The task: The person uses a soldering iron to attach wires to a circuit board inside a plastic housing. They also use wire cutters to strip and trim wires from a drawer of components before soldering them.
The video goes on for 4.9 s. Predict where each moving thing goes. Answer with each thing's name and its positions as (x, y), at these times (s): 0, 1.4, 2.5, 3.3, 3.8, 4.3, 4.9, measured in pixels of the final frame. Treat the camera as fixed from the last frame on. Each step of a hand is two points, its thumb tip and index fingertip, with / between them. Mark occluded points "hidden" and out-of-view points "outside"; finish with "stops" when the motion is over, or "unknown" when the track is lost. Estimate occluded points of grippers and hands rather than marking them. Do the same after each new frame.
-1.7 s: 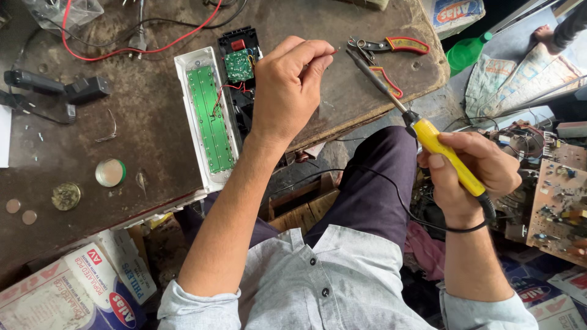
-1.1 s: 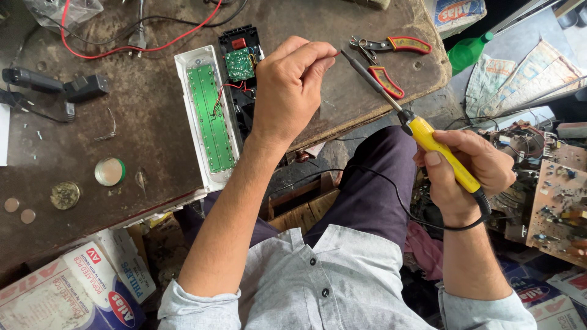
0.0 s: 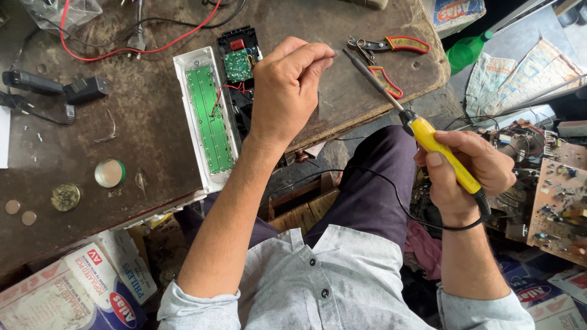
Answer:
yellow soldering iron: (423, 132) (472, 128) (503, 132) (430, 127) (414, 124) (413, 124) (409, 119)
black battery with red wire: hidden (311, 95) (293, 66) stops
left hand: (330, 56)/(331, 52) (313, 110)/(289, 23) (348, 101)/(348, 98) (337, 102)/(332, 104) stops
right hand: (434, 145)/(438, 137) (489, 149)/(490, 138) (522, 151)/(526, 144) (447, 132)/(448, 124) (430, 133)/(430, 123) (433, 133)/(428, 122) (429, 122)/(423, 119)

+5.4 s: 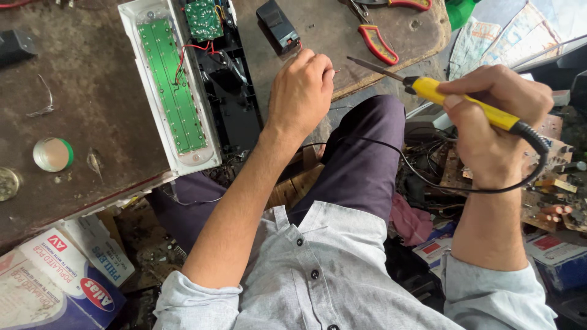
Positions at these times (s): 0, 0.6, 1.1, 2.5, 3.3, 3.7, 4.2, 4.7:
yellow soldering iron: (430, 89) (419, 96) (413, 93) (409, 95) (523, 95) (330, 140) hidden hidden
black battery with red wire: (278, 26) (279, 25) (278, 26) (278, 23) (277, 43) stops
left hand: (331, 70)/(326, 72) (332, 70)/(326, 72) (331, 69)/(325, 73) (330, 68)/(325, 71) outside/(40, 148) outside/(35, 191) (15, 193)/(53, 191) (24, 189)/(59, 182)
right hand: (456, 97)/(449, 90) (444, 104)/(436, 96) (438, 100)/(431, 90) (430, 101)/(423, 92) (528, 139)/(561, 101) (330, 154)/(325, 152) (305, 118)/(299, 100) (282, 106)/(280, 104)

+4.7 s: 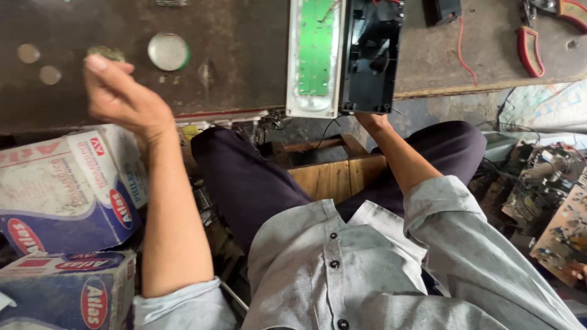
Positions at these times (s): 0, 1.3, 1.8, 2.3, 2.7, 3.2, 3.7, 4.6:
red and yellow wire cutters: (541, 20) hidden hidden hidden hidden (569, 164) (579, 177) outside
right hand: (355, 85)/(353, 83) (368, 188)/(376, 194) (441, 211)/(435, 208) (507, 101)/(519, 91) (523, 102)/(534, 88) outside outside (586, 229)/outside

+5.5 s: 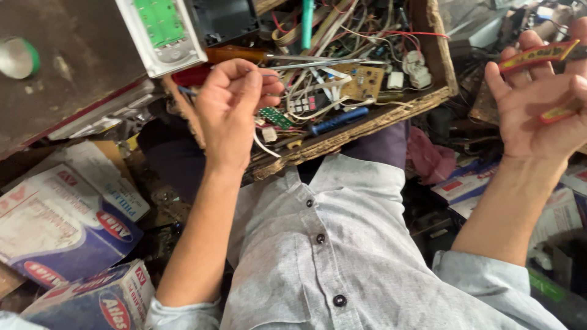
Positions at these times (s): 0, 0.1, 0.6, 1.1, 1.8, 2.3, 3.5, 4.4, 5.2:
red and yellow wire cutters: (561, 70) (548, 68) (553, 73) outside (584, 76) (582, 68) (402, 138) (422, 72) (367, 90)
left hand: (256, 71)/(258, 67) (251, 73)/(254, 70) (246, 88)/(244, 80) (329, 70)/(330, 55) (308, 107)/(311, 102) (267, 120)/(273, 110) (398, 81)/(405, 46) (315, 55)/(316, 20) (325, 74)/(339, 13)
right hand: (575, 90)/(578, 42) (564, 94)/(564, 42) outside/(558, 54) outside outside/(584, 67) outside/(586, 61) (425, 189)/(387, 138) (413, 112)/(432, 22) (370, 115)/(364, 40)

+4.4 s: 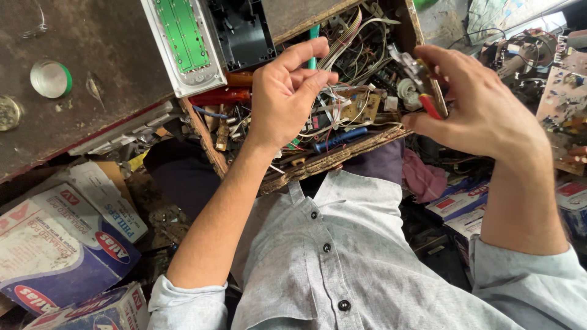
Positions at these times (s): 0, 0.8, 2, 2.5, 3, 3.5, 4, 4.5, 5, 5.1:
red and yellow wire cutters: (422, 84) (373, 100) (367, 95) (453, 80) (373, 96) (361, 95) (362, 82) (362, 82) (349, 93) (348, 91)
short thin black wire: (332, 86) (332, 91) (336, 89) (308, 75) (269, 57) (287, 42) (344, 66) (276, 16) (320, 22) (310, 12)
left hand: (324, 73)/(324, 42) (331, 90)/(345, 36) (317, 83)/(351, 31) (308, 31)/(305, 3) (272, 62)/(273, 41) (312, 61)/(322, 57) (335, 51)/(346, 54) (277, 18)/(285, 24) (316, 29)/(326, 26) (321, 16)/(332, 14)
right hand: (413, 121)/(425, 44) (374, 125)/(366, 59) (377, 114)/(371, 88) (448, 117)/(448, 52) (374, 121)/(357, 66) (360, 104)/(359, 81) (349, 84)/(338, 93) (361, 110)/(352, 116) (349, 119)/(360, 100) (349, 119)/(361, 102)

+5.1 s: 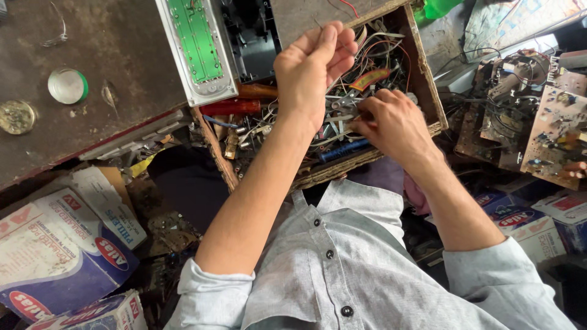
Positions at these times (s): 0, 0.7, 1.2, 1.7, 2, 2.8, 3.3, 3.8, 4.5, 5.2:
red and yellow wire cutters: (356, 99) (444, 67) (366, 100) (331, 102) (331, 92) (325, 111) (315, 115) (314, 111) (347, 86) (321, 122)
short thin black wire: (320, 26) (297, 63) (256, 67) (237, 60) (251, 73) (292, 90) (299, 90) (303, 73) (285, 76) (217, 64)
left hand: (330, 30)/(341, 28) (293, 66)/(302, 62) (257, 74)/(268, 65) (238, 68)/(247, 56) (249, 75)/(255, 60) (289, 96)/(288, 89) (297, 100)/(295, 90) (300, 85)/(297, 68) (273, 78)/(278, 73) (211, 72)/(229, 60)
right hand: (353, 126)/(364, 110) (458, 83)/(447, 57) (398, 93)/(378, 79) (318, 117)/(321, 96) (316, 102)/(322, 88) (332, 118)/(331, 77) (321, 125)/(317, 86) (317, 120)/(315, 95) (329, 98)/(332, 73) (298, 141)/(303, 120)

